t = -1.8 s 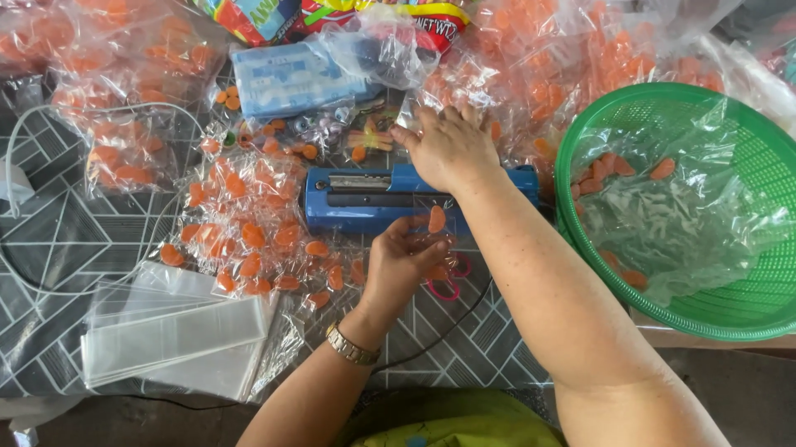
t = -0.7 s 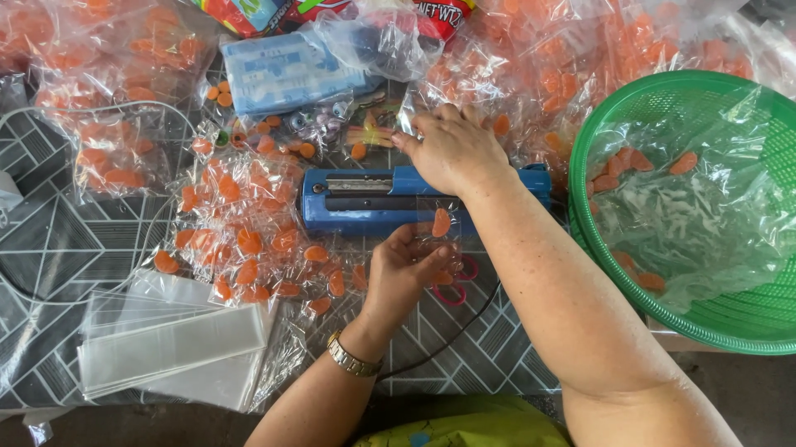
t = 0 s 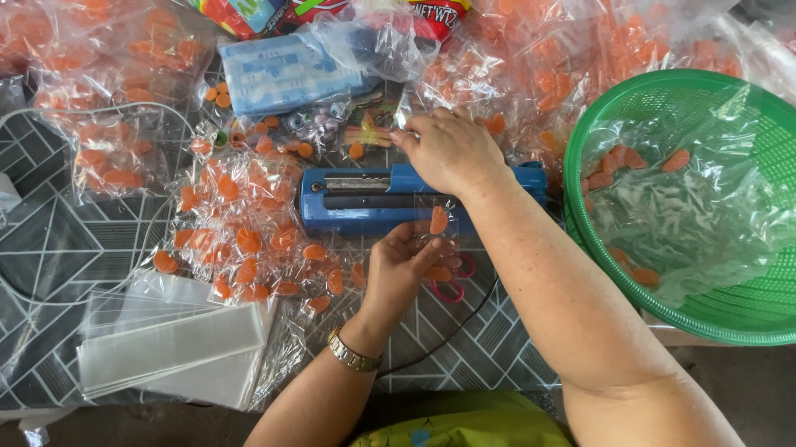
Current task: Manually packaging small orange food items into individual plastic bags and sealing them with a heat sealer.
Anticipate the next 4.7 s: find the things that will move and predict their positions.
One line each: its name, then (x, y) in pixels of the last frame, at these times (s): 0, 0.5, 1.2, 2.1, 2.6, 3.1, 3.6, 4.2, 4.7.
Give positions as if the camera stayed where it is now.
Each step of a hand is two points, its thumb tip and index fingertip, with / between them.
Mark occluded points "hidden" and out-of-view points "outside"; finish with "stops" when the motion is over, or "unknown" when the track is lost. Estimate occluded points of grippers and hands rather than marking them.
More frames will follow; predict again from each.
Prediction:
clear plastic strip with orange candies: (439, 246) (439, 248) (436, 250) (443, 251) (438, 305) (436, 298) (432, 299) (425, 300) (425, 301)
orange candy slice: (677, 160) (677, 160) (677, 160) (677, 160) (677, 160) hidden hidden (489, 258) (446, 261)
left hand: (446, 242)/(441, 225) (444, 242)/(442, 226) (441, 241)/(438, 223) (456, 268)/(451, 231) (438, 241)/(444, 235) (448, 260)/(449, 253) (446, 260)/(449, 255) (452, 268)/(453, 260) (456, 272)/(452, 263)
right hand: (392, 123)/(406, 131) (470, 177)/(455, 166) (460, 222)/(421, 176) (443, 275)/(443, 253) (440, 325)/(437, 317) (680, 193)/(673, 181) (692, 187)/(684, 167) (504, 254)/(498, 258) (452, 254)/(454, 258)

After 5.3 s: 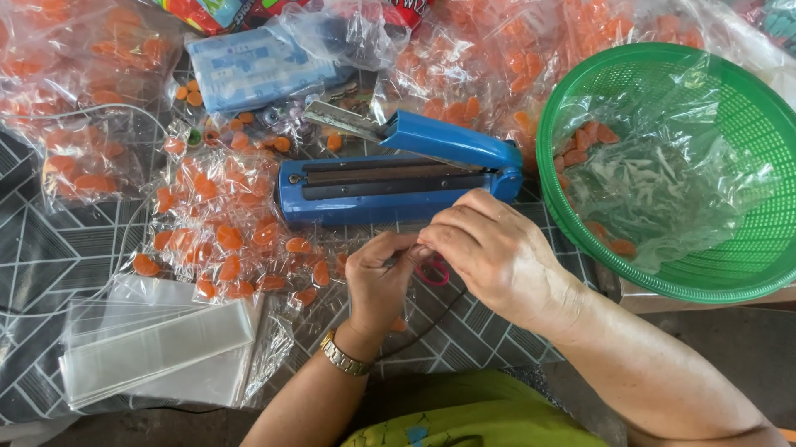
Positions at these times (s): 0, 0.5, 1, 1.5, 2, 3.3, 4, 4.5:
clear plastic strip with orange candies: (408, 283) (410, 281) (421, 285) (460, 290) (437, 286) (418, 237) stops
orange candy slice: (419, 239) (416, 238) (436, 249) (440, 260) (445, 270) (417, 201) stops
left hand: (430, 248)/(427, 244) (426, 252)/(418, 229) (428, 249)/(427, 239) (444, 283)/(432, 265) (458, 292)/(450, 289) (423, 218)/(428, 217) (436, 234)/(426, 220) (435, 234)/(427, 221)
right hand: (427, 232)/(428, 234) (429, 245)/(425, 234) (443, 248)/(439, 241) (454, 303)/(453, 290) (432, 250)/(435, 241) (374, 93)/(391, 84) (369, 110)/(399, 134) (373, 107)/(399, 130)

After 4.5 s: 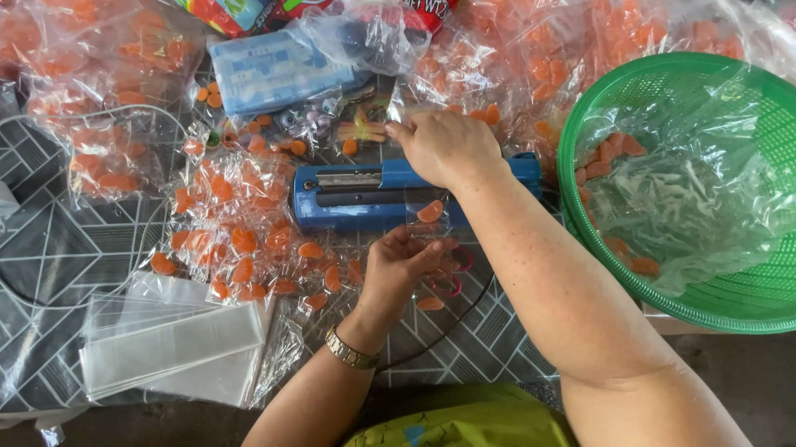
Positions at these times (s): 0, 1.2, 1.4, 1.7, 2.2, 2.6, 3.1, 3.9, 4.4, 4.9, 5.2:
pink-handled scissors: (439, 272) (439, 272) (439, 272) (439, 272) (439, 272) (439, 272) (439, 272) (518, 346) (506, 361) (496, 355) (493, 355)
clear plastic strip with orange candies: (430, 248) (429, 250) (427, 247) (428, 249) (426, 248) (428, 249) (416, 243) (403, 308) (449, 319) stops
orange candy slice: (430, 212) (429, 213) (428, 212) (429, 215) (426, 218) (426, 215) (419, 209) (414, 284) (460, 301) (464, 307) (466, 310)
left hand: (448, 247)/(440, 232) (439, 243)/(437, 227) (443, 244)/(437, 233) (443, 245)/(437, 227) (438, 247)/(432, 224) (441, 246)/(434, 223) (431, 243)/(429, 211) (401, 329)/(414, 275) (441, 340)/(466, 287) (449, 346)/(470, 291) (454, 351)/(474, 296)
right hand: (388, 117)/(415, 139) (441, 90)/(435, 85) (469, 135)/(464, 110) (462, 216)/(441, 177) (450, 222)/(411, 179) (443, 227)/(407, 178) (463, 268)/(462, 264) (502, 359)/(486, 324) (504, 390)/(486, 351) (491, 387)/(483, 349) (491, 381)/(480, 347)

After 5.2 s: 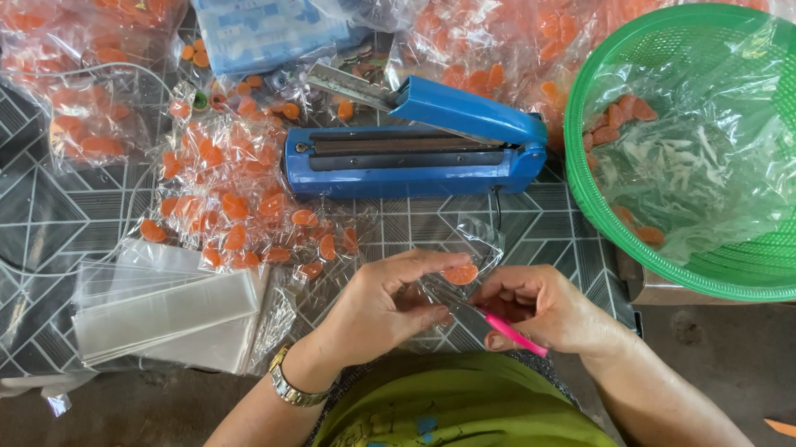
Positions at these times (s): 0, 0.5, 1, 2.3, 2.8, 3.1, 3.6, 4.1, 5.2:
pink-handled scissors: (488, 319) (482, 319) (501, 322) (501, 335) (487, 336) (476, 330) (466, 329) (461, 306) (438, 212)
clear plastic strip with orange candies: (448, 286) (445, 292) (297, 244) (393, 275) (414, 285) (425, 297) (422, 301) (339, 253) hidden
orange candy slice: (460, 273) (458, 279) (295, 181) hidden hidden hidden hidden hidden hidden
left hand: (447, 314)/(469, 258) (447, 317)/(467, 267) (307, 229)/(291, 169) (395, 305)/(405, 238) (408, 317)/(434, 252) (421, 328)/(446, 262) (420, 330)/(443, 269) (352, 274)/(348, 223) (224, 283)/(217, 277)
right hand: (485, 345)/(474, 312) (478, 346)/(469, 313) (488, 346)/(475, 309) (480, 360)/(462, 314) (470, 369)/(458, 332) (462, 366)/(457, 333) (452, 362)/(450, 335) (452, 321)/(439, 289) (441, 265)/(434, 233)

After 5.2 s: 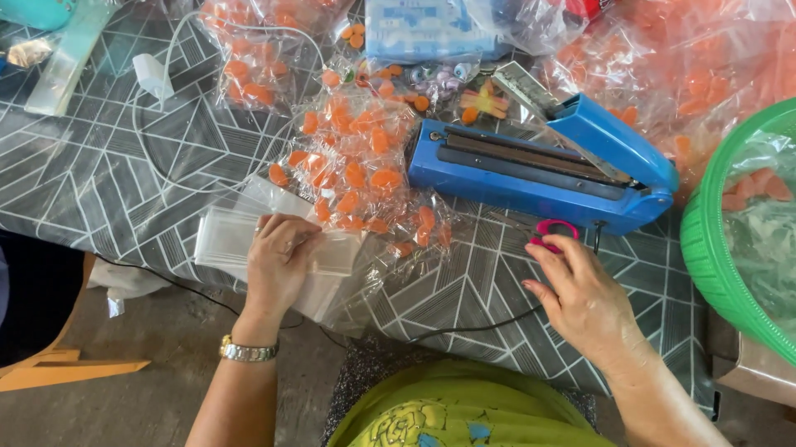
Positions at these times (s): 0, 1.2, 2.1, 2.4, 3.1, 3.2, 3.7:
pink-handled scissors: (539, 232) (560, 237) stops
narrow clear plastic bag: (276, 245) (548, 281) (551, 261) (558, 261) (562, 275) (576, 274) (571, 269)
left hand: (325, 239)/(321, 232) (491, 285)/(499, 242) (536, 258)/(540, 248) (545, 258)/(548, 232) (547, 268)/(557, 235) (561, 285)/(555, 227) (517, 314)/(522, 306)
right hand: (526, 282)/(529, 250) (579, 297)/(575, 302) (731, 227)/(715, 232) (736, 200)/(732, 177) (568, 269)/(577, 226) (575, 256)/(567, 241) (602, 210)/(574, 212)

